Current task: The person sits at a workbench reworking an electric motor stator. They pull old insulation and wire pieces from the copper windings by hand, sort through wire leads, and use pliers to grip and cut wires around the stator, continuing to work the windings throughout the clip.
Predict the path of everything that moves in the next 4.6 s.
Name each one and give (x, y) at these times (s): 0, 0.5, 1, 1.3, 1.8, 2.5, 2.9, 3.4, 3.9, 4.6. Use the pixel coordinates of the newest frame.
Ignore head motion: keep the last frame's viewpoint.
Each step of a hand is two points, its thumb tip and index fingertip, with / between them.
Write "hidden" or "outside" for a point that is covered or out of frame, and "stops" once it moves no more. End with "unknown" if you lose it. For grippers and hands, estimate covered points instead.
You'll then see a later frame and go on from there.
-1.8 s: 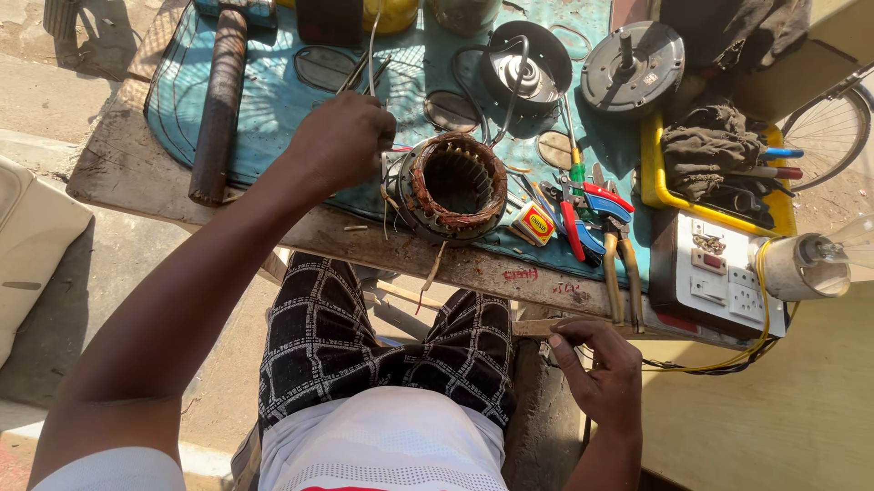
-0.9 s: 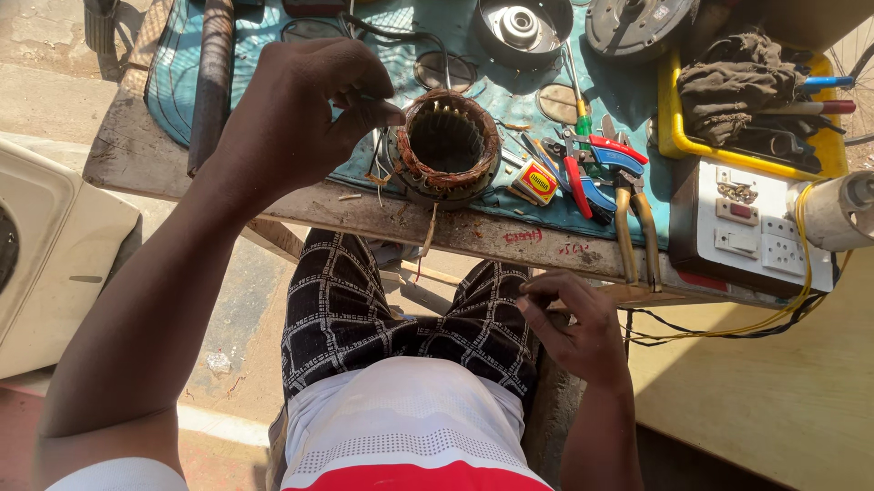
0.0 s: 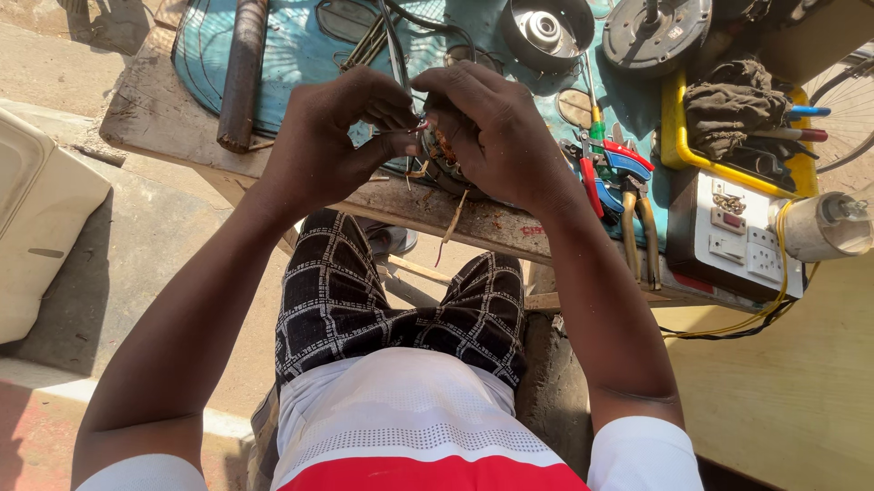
cable with coloured leads: (399, 68) (406, 91) (460, 115) (515, 124) (486, 117) (412, 96) stops
left hand: (417, 140)/(406, 110) (411, 146)/(410, 139) (500, 112)/(494, 112) (501, 124)/(507, 110) (472, 119)/(474, 112) (407, 220)/(400, 212) (462, 223)/(469, 218) (416, 235)/(425, 227) (396, 253)/(403, 244) (353, 281)/(358, 269)
right hand: (436, 112)/(422, 82) (529, 130)/(529, 118) (520, 145)/(523, 135) (524, 123)/(529, 122) (551, 197)/(553, 197) (447, 240)/(458, 239) (474, 249)/(473, 247) (485, 243)/(478, 250) (476, 241)/(475, 247) (532, 296)/(535, 294)

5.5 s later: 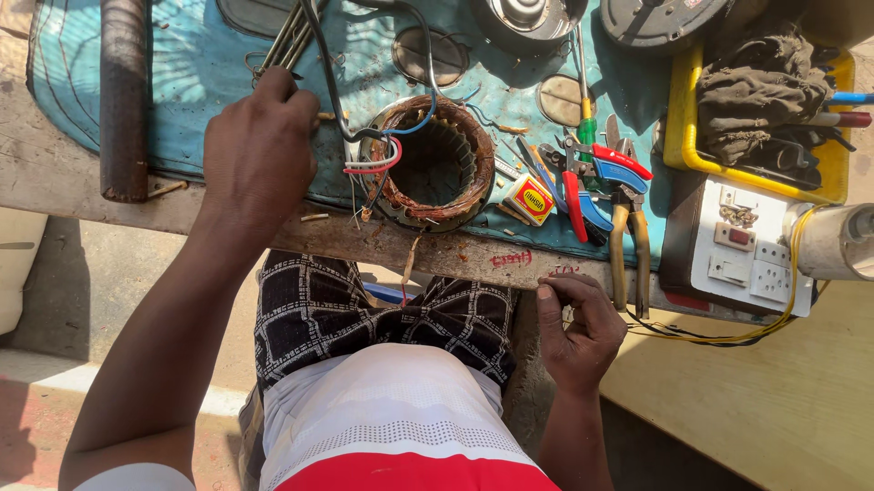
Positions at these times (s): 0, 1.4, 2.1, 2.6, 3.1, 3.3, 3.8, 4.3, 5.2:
yellow insulation sleeve: (324, 117) (492, 333) (749, 350) (649, 312) (623, 328) (624, 323) (519, 327) (519, 348) (494, 351)
thin tan wire scrap: hidden hidden (467, 278) (504, 255) (560, 167) (546, 150) (508, 106) stops
left hand: (302, 126)/(305, 116) (447, 329)/(450, 313) (439, 297)/(439, 297) (476, 273)/(468, 284) (538, 199)/(515, 200) (591, 111)/(570, 100) (503, 329)/(514, 312) (502, 341)/(511, 329) (490, 350)/(485, 348)
right hand: (546, 289)/(551, 283) (491, 325)/(475, 303) (783, 338)/(747, 320) (652, 306)/(641, 286) (635, 309)/(614, 298) (614, 311)/(606, 293) (500, 321)/(512, 309) (501, 332)/(510, 321) (479, 331)/(483, 334)

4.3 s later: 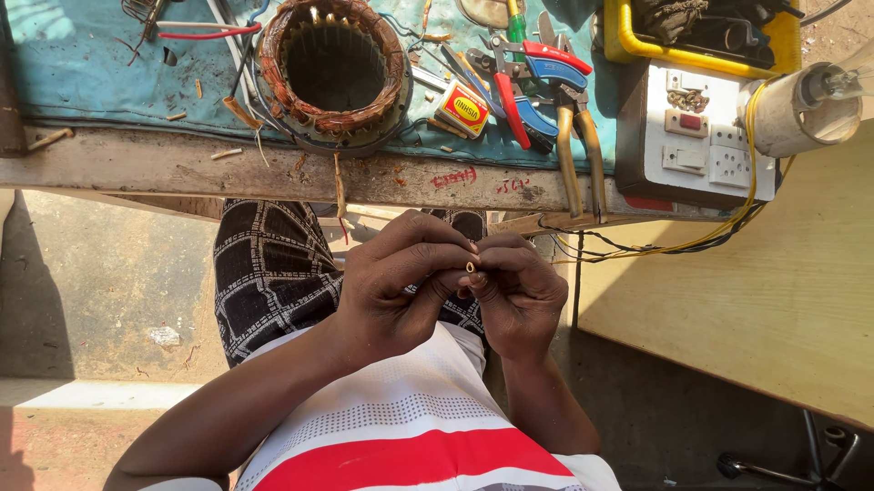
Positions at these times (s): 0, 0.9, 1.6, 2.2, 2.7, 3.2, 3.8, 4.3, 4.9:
cable with coloured leads: (232, 25) (232, 25) (232, 25) (232, 25) (232, 25) (232, 25) (232, 25) (230, 6) outside
yellow insulation sleeve: (470, 267) (449, 280) (484, 231) (462, 207) (465, 207) (598, 175) outside outside outside
left hand: (465, 276)/(469, 260) (457, 290)/(450, 287) (398, 294)/(377, 267) unknown
right hand: (469, 273)/(476, 260) (449, 277)/(453, 279) (519, 254)/(516, 239) (513, 234)/(504, 219) (508, 234)/(497, 220) (622, 201)/(645, 170) outside outside (453, 24)/outside

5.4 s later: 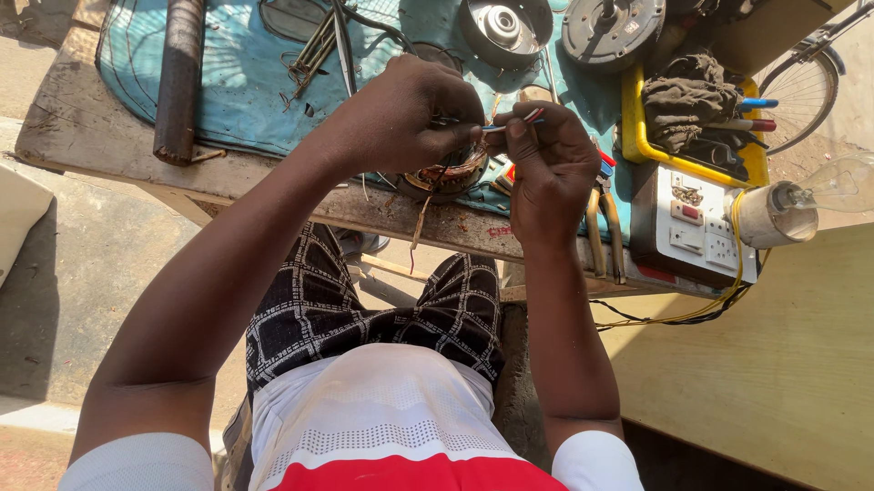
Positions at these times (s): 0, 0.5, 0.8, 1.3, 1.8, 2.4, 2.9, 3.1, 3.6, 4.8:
cable with coloured leads: (347, 65) (346, 79) (343, 74) (345, 81) (346, 80) (345, 80) (344, 87) (346, 87) (347, 96) (350, 97)
yellow insulation sleeve: (556, 131) (569, 156) (530, 142) (507, 138) stops
red-handled cutters: (605, 158) (605, 158) (605, 158) (605, 158) (572, 148) (585, 140) (704, 157) (688, 199) (565, 201) (520, 177)
left hand: (471, 133)/(475, 124) (464, 132)/(469, 127) (456, 134)/(462, 129) (472, 136)/(471, 133) (482, 133)/(479, 130) (482, 132)/(475, 130) (484, 131)/(477, 132) (488, 132)/(483, 129) (497, 137)/(486, 134) (497, 147)/(501, 143)
right hand: (513, 123)/(517, 107) (560, 164)/(566, 137) (529, 153)/(545, 119) (547, 212)/(575, 137) (558, 187)/(574, 156) (562, 170)/(576, 156) (689, 196)/(674, 172) (682, 231)/(656, 216) (527, 237)/(555, 180) (519, 215)/(534, 186)

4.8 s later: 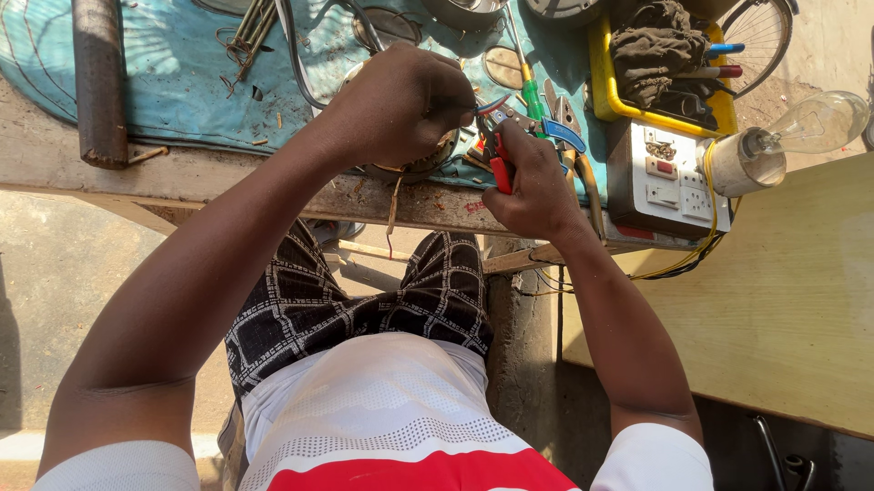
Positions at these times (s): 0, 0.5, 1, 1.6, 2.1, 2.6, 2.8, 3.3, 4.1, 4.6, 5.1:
cable with coloured leads: (300, 75) (300, 78) (299, 74) (296, 70) (291, 55) (287, 47) (288, 44) (281, 37) (283, 41) (287, 45) (288, 47)
red-handled cutters: (494, 150) (490, 151) (497, 140) (508, 132) (536, 124) (480, 121) (468, 116) (553, 85) (552, 70) stops
blue-handled wire stripper: (557, 134) (557, 134) (557, 134) (557, 134) (557, 134) (557, 134) (557, 134) (557, 134) (578, 104) hidden (506, 106)
left hand: (465, 117)/(469, 113) (459, 113)/(465, 109) (468, 101)/(458, 97) (461, 100)/(458, 96) (422, 86)/(433, 64) (416, 76)/(423, 69) (422, 77)/(416, 61) (414, 84)/(418, 76) (419, 84)/(412, 71) (424, 86)/(420, 71) (426, 79)/(417, 58)
right hand: (495, 186)/(507, 155) (488, 179)/(494, 158) (493, 180)/(486, 121) (499, 176)/(491, 140) (511, 176)/(504, 116) (476, 156)/(476, 83) (467, 155)/(461, 79) (533, 111)/(557, 62) (583, 118)/(582, 114) (611, 111)/(605, 100) (490, 138)/(487, 155)

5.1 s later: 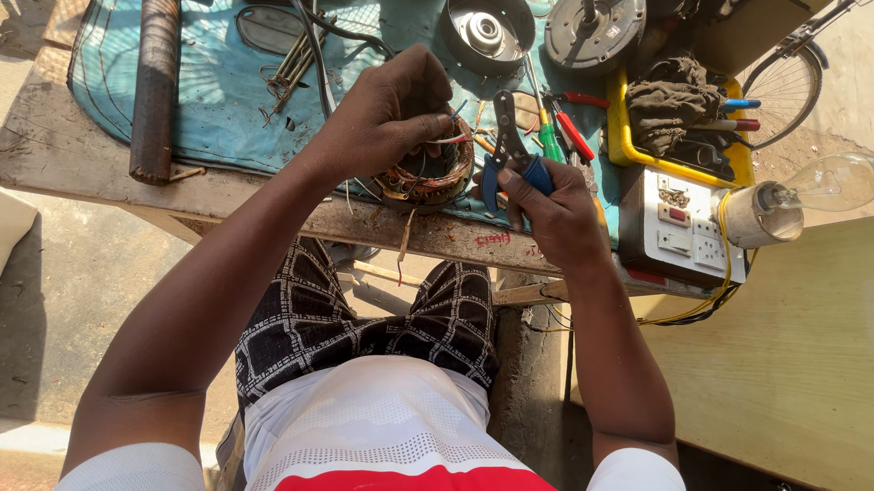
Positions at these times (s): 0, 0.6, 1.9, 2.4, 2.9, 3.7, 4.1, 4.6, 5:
blue-handled wire stripper: (511, 155) (495, 148) (489, 142) (489, 144) (495, 153) (492, 144) (490, 140) (487, 143) (490, 150)
left hand: (449, 117)/(441, 97) (442, 119)/(431, 102) (438, 124)/(430, 97) (433, 124)/(427, 98) (430, 127)/(421, 102) (447, 118)/(446, 115) (443, 114)/(449, 115) (443, 117)/(447, 117) (438, 118)/(442, 118)
right hand: (507, 174)/(503, 189) (489, 187)/(504, 180) (481, 166)/(503, 156) (473, 162)/(503, 155) (474, 161)/(496, 156) (476, 159)/(503, 158) (476, 157)/(506, 150) (472, 157)/(502, 148) (473, 158)/(495, 150)

